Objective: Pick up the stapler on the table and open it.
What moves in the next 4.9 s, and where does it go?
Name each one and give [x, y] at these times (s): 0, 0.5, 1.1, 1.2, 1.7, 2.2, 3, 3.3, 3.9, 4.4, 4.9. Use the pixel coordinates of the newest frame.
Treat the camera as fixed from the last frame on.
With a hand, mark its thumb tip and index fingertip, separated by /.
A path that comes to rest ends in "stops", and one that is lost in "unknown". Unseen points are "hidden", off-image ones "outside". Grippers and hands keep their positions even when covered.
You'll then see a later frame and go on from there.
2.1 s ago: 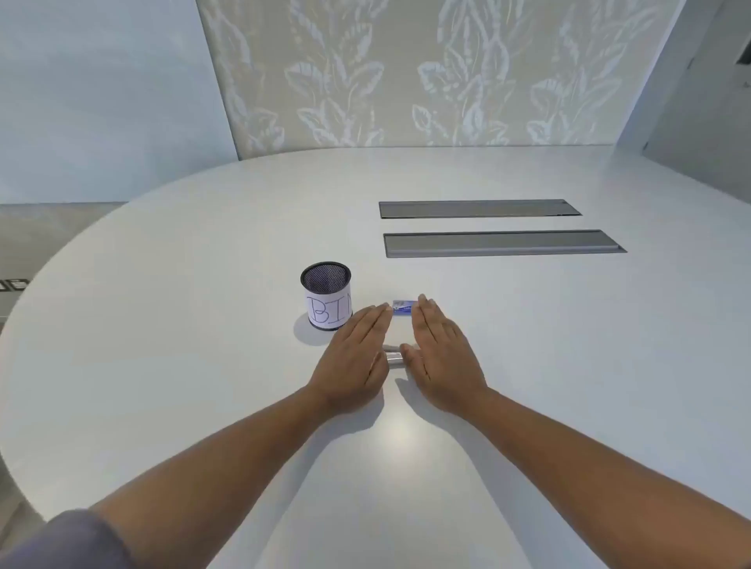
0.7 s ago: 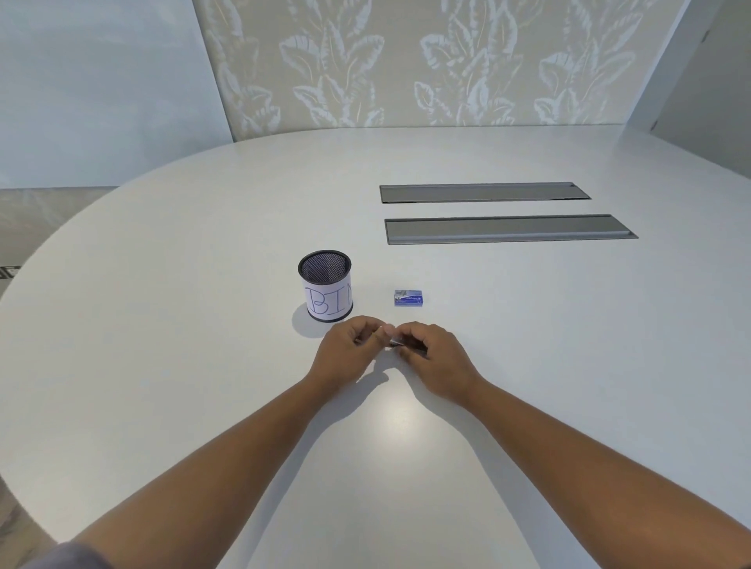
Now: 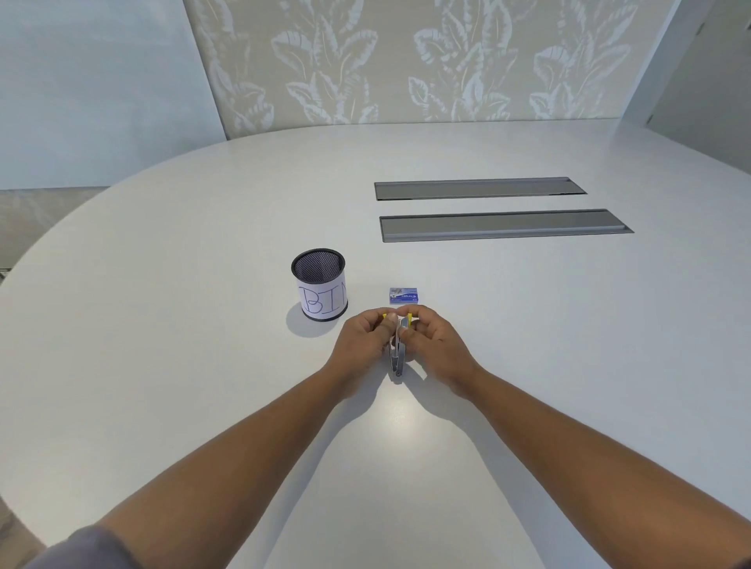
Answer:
small metal stapler with yellow tips: [398, 347] [405, 335] [402, 342] [402, 343] [400, 349] [393, 343] [379, 352] [379, 354] [386, 348] [392, 365] [400, 366]
left hand: [395, 317]/[406, 318] [393, 310]/[393, 337] [392, 309]/[388, 338] [392, 310]/[388, 338] [368, 298]/[379, 325] [368, 299]/[380, 322] [359, 308]/[374, 309] [367, 301]/[373, 303] [374, 303]/[379, 300] [384, 312]/[394, 302] [396, 326]/[399, 303]
right hand: [400, 327]/[394, 315] [400, 333]/[403, 331] [406, 330]/[409, 348] [407, 329]/[410, 347] [417, 331]/[417, 347] [391, 341]/[401, 345] [391, 359]/[393, 361] [393, 361]/[395, 363] [401, 366]/[409, 367] [388, 344]/[397, 341] [393, 344]/[401, 341]

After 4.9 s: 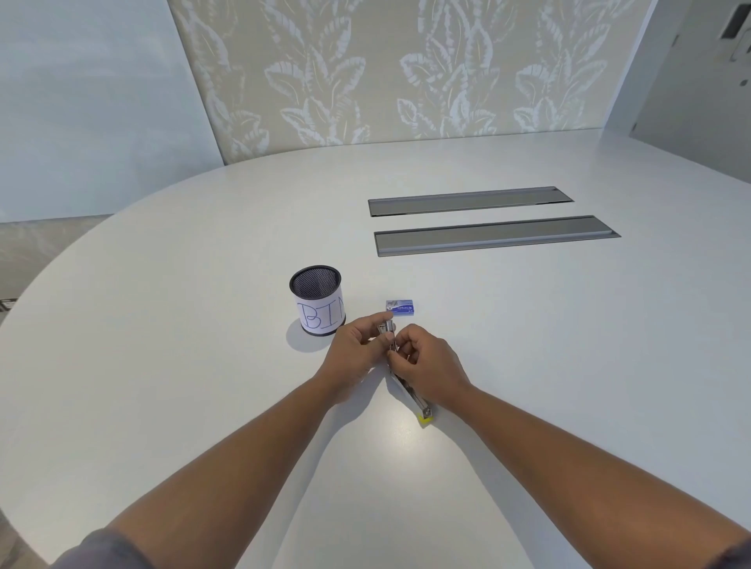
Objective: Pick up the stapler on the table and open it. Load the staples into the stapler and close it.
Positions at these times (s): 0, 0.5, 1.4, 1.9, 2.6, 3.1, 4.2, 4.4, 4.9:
small metal stapler with yellow tips: [398, 375] [397, 376] [396, 374] [394, 367] [391, 349] [392, 346] [391, 356] stops
left hand: [393, 336]/[395, 314] [395, 325]/[399, 323] [388, 331]/[391, 310] [385, 332]/[385, 319] [380, 329]/[375, 320] [389, 332]/[382, 321] [378, 315]/[368, 344] stops
right hand: [390, 354]/[398, 351] [389, 355]/[400, 354] [387, 353]/[400, 353] [378, 382]/[391, 337] [409, 373]/[403, 358] [383, 336]/[392, 335] [374, 358]/[400, 363] stops

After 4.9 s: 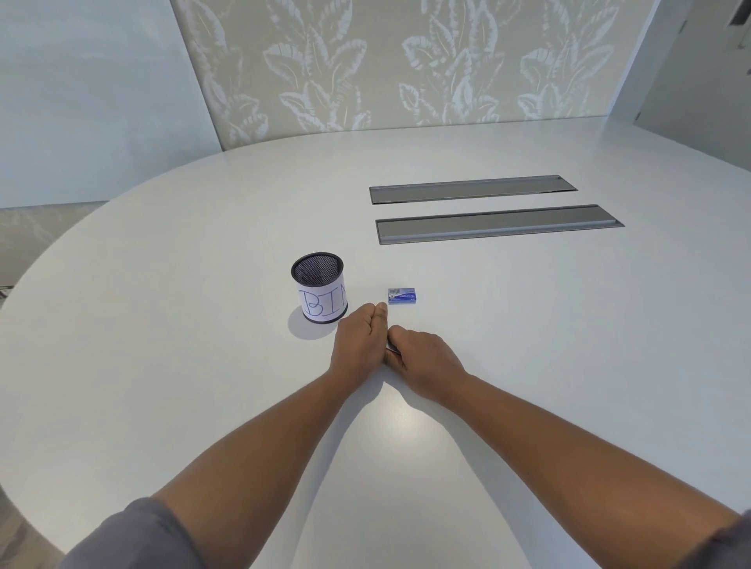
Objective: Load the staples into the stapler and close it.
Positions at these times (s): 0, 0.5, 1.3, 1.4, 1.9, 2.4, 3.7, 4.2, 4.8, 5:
small metal stapler with yellow tips: [391, 346] [386, 335] [426, 326] [426, 326] [418, 328] [418, 329] [420, 330] [419, 330] [411, 331] [400, 321]
left hand: [380, 305]/[368, 331] [365, 306]/[382, 322] [434, 349]/[404, 311] [431, 348]/[403, 309] [434, 351]/[411, 319] [435, 353]/[406, 298] [430, 355]/[408, 337] [429, 356]/[407, 338] [409, 338]/[406, 325] [384, 323]/[388, 308]
right hand: [377, 347]/[401, 353] [373, 335]/[391, 330] [433, 293]/[404, 318] [432, 293]/[403, 317] [421, 294]/[401, 323] [422, 293]/[401, 327] [422, 295]/[404, 321] [423, 294]/[403, 321] [404, 305]/[392, 314] [389, 321]/[386, 311]

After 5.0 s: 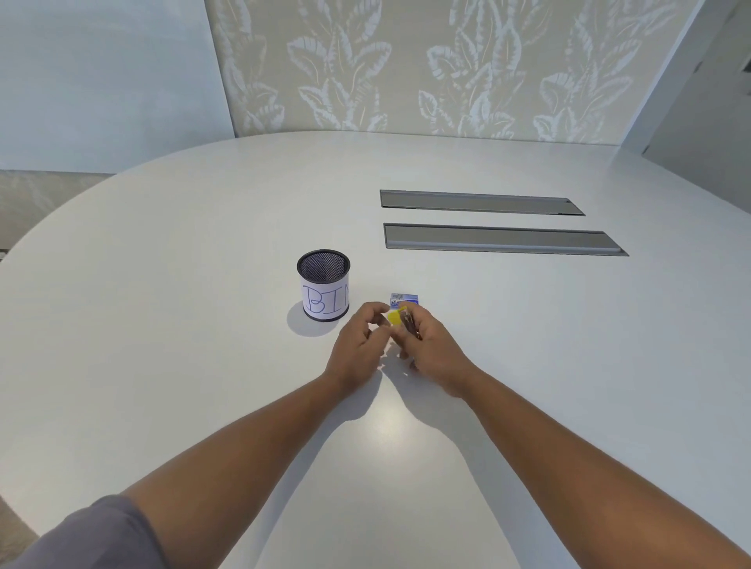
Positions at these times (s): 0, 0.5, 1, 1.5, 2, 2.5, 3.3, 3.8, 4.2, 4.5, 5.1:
small metal stapler with yellow tips: [402, 327] [400, 345] [397, 350] [397, 339] [405, 338] [403, 338] [395, 345] [405, 331] [403, 329] [399, 331] [384, 349]
left hand: [386, 328]/[391, 312] [384, 317]/[390, 333] [383, 307]/[373, 337] [381, 324]/[395, 324] [395, 319]/[399, 315] [405, 323]/[410, 314] [414, 328]/[412, 328] [409, 332]/[411, 330] [404, 321]/[402, 326] [398, 313]/[404, 314] [371, 303]/[376, 301]
right hand: [391, 326]/[388, 315] [383, 354]/[397, 340] [382, 356]/[394, 351] [383, 347]/[396, 332] [407, 321]/[396, 323] [414, 320]/[408, 304] [418, 325]/[406, 316] [418, 330]/[397, 322] [420, 334]/[401, 331] [423, 331]/[405, 331] [403, 361]/[398, 362]

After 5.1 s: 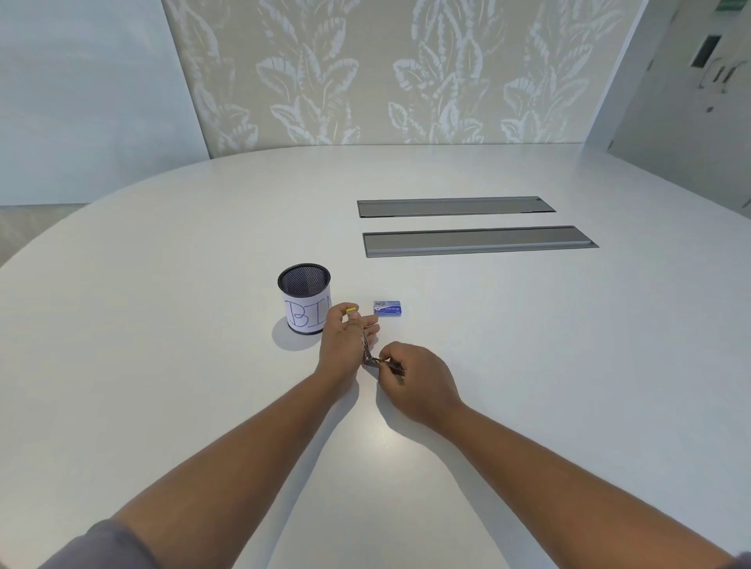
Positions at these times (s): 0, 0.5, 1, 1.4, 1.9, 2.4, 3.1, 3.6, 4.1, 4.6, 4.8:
small metal stapler with yellow tips: [370, 357] [373, 354] [372, 353] [377, 362] [381, 369] [383, 376] [384, 385] stops
left hand: [354, 312]/[358, 310] [355, 316]/[354, 308] [356, 319]/[353, 314] [360, 323]/[356, 319] [370, 332]/[367, 330] [364, 337]/[376, 333] [365, 342]/[381, 340] [367, 342]/[380, 338] [366, 346]/[380, 339] [369, 338]/[381, 335] [370, 331]/[376, 335]
right hand: [389, 366]/[385, 368] [389, 368]/[379, 342] [389, 373]/[377, 349] [389, 380]/[381, 365] [384, 380]/[381, 366] [385, 369]/[385, 356] [377, 372]/[374, 343] [379, 372]/[380, 351] [377, 372]/[373, 360] [391, 351]/[380, 352] [381, 367]/[380, 352]

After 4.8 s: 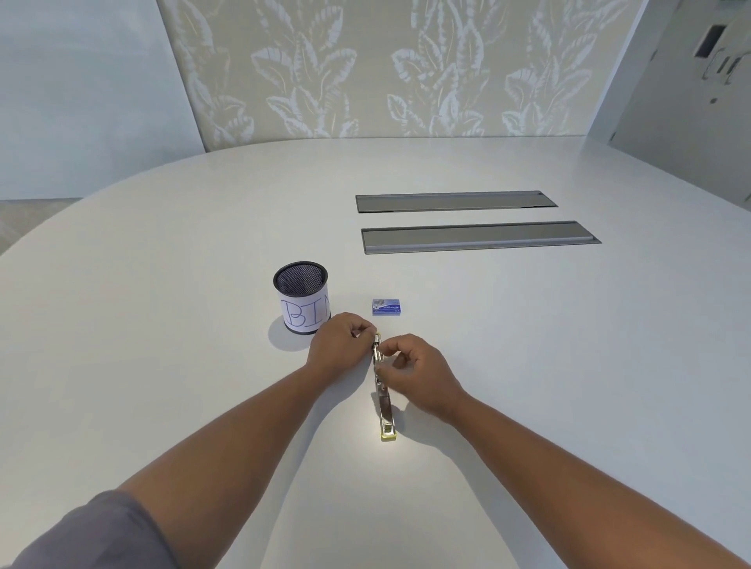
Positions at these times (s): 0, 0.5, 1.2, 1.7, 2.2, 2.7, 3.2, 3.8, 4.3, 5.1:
left hand: [368, 331]/[374, 334] [373, 340]/[375, 332] [369, 335]/[374, 337] [370, 342]/[374, 340] [373, 346]/[374, 336] stops

